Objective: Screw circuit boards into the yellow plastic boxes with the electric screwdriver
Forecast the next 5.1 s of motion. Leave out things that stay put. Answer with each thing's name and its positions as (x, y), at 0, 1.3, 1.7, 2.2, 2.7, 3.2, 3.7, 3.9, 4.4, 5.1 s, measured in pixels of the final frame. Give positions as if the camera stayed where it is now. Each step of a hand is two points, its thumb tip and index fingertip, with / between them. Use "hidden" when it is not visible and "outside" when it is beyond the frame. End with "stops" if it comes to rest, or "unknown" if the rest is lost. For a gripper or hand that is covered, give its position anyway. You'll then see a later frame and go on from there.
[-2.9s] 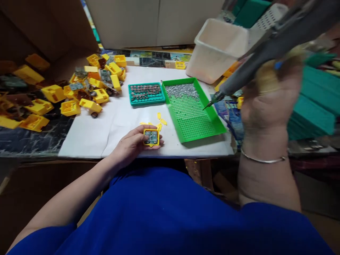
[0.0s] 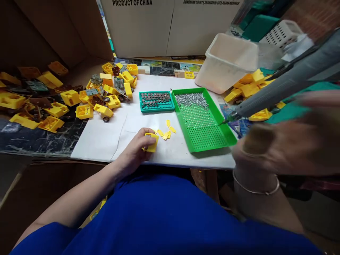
yellow plastic box with circuit board: (151, 142) (145, 139) (143, 139) (142, 138) (143, 140) (143, 140) (141, 143) (140, 141) (139, 139) (128, 145)
left hand: (160, 140)/(154, 135) (156, 147)/(146, 130) (153, 145)/(144, 129) (154, 147)/(143, 130) (155, 149)/(147, 133) (154, 149)/(146, 132) (143, 139)/(144, 135) (143, 141)/(139, 133) (147, 144)/(141, 133) (130, 140)/(132, 136)
right hand: (235, 108)/(231, 105) (148, 138)/(147, 137) (147, 134)/(148, 133) (149, 133)/(151, 130) (149, 140)/(148, 141) (148, 142)/(147, 142) (153, 105)/(150, 110) (150, 107)/(149, 108) (142, 137)/(143, 139) (152, 129)/(153, 129)

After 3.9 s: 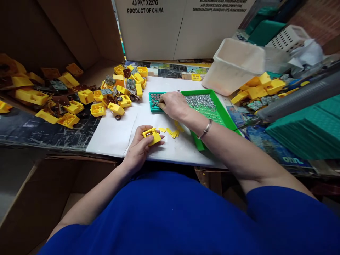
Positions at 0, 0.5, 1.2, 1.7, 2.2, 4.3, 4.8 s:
grey electric screwdriver: (303, 98) (303, 98) (303, 98) (303, 98) (303, 98) (327, 68) (318, 70)
yellow plastic box with circuit board: (152, 137) (151, 135) (141, 139) (144, 141) (159, 146) (182, 142) (183, 141)
small yellow battery cover: hidden hidden (163, 130) (160, 125) (166, 145) hidden hidden
left hand: (156, 136)/(151, 129) (158, 140)/(153, 130) (144, 135)/(145, 132) (148, 137)/(148, 134) (162, 140)/(164, 138) (193, 139)/(186, 139) (194, 138)/(187, 138)
right hand: (160, 106)/(159, 107) (153, 133)/(154, 135) (162, 127)/(162, 127) (161, 127)/(156, 125) (167, 146)/(169, 147) (252, 85)/(236, 96) unknown

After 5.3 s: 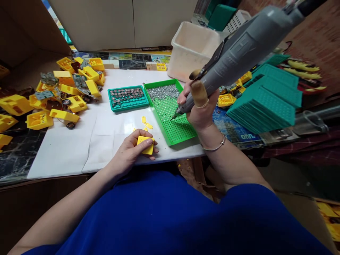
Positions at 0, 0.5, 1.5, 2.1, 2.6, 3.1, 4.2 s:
grey electric screwdriver: (234, 58) (230, 58) (219, 81) (202, 112) hidden hidden (215, 75)
yellow plastic box with circuit board: (146, 145) (145, 145) (147, 144) (151, 161) (50, 214) hidden hidden
yellow plastic box: (64, 116) (64, 116) (64, 116) (64, 116) (64, 116) hidden outside
yellow plastic box: (77, 103) (77, 103) (77, 103) (77, 103) (77, 103) (77, 103) (95, 121)
left hand: (153, 139)/(151, 139) (154, 139)/(151, 139) (151, 141)/(151, 137) (156, 156)/(157, 149) (72, 195)/(68, 210) (68, 127)/(74, 120) outside
right hand: (191, 82)/(182, 94) (190, 83)/(186, 96) (150, 115)/(160, 116) unknown

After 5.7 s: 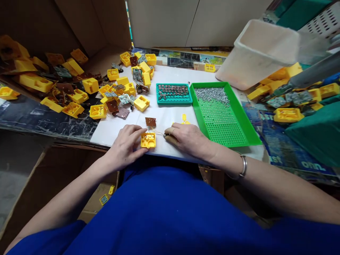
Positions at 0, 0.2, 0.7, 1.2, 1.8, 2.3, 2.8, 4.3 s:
grey electric screwdriver: (316, 72) (316, 72) (316, 72) (316, 72) (316, 72) (316, 72) (316, 72) outside
yellow plastic box: (148, 140) (150, 139) (160, 132) (158, 130) (159, 132) (161, 127) (162, 130) (181, 135)
brown circuit board with wired speaker: (151, 123) (151, 122) (163, 119) (166, 116) (175, 134) (166, 138) (165, 135) (179, 135)
left hand: (147, 148)/(149, 131) (150, 145)/(149, 133) (166, 144)/(161, 128) (168, 137)/(159, 124) (169, 132)/(162, 125) (166, 127)/(163, 121) (167, 135)/(169, 125) (180, 135)/(183, 127)
right hand: (166, 136)/(167, 136) (164, 134)/(163, 135) (167, 135)/(164, 139) (171, 134)/(161, 135) (178, 131)/(172, 129) (170, 138)/(167, 138) (169, 136)/(163, 132) outside/(311, 45)

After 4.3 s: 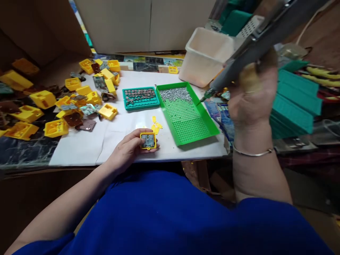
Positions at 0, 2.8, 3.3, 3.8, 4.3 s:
grey electric screwdriver: (260, 44) (252, 69) stops
yellow plastic box: (148, 141) (126, 137) (124, 143) (126, 141) (132, 142)
left hand: (148, 141)/(152, 132) (130, 137)/(132, 131) (124, 145)/(125, 134) (137, 146)/(128, 130) (139, 147)/(136, 135)
right hand: (250, 63)/(227, 54) (166, 97)/(165, 99) (132, 102)/(130, 107) (125, 137)/(123, 136) (136, 141)/(137, 141)

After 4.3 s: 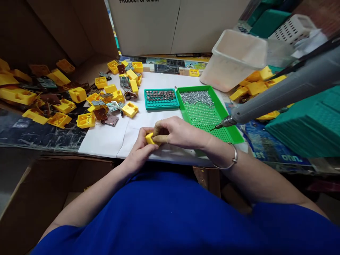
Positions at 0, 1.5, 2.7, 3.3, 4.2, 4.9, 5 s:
grey electric screwdriver: (284, 92) (284, 92) (284, 92) (284, 92) (284, 92) (307, 59) (307, 60)
yellow plastic box: (151, 139) (152, 139) (151, 143) (157, 140) (169, 141) (180, 141) (180, 141)
left hand: (159, 144)/(156, 133) (159, 144)/(155, 132) (155, 139)/(155, 136) (162, 142)/(161, 134) (179, 138)/(175, 135) (190, 136)/(186, 138) (190, 136)/(186, 138)
right hand: (156, 139)/(157, 139) (152, 136)/(158, 135) (160, 144)/(164, 141) (164, 140)/(163, 138) outside/(269, 90) (245, 83)/(241, 90) (246, 84)/(237, 93)

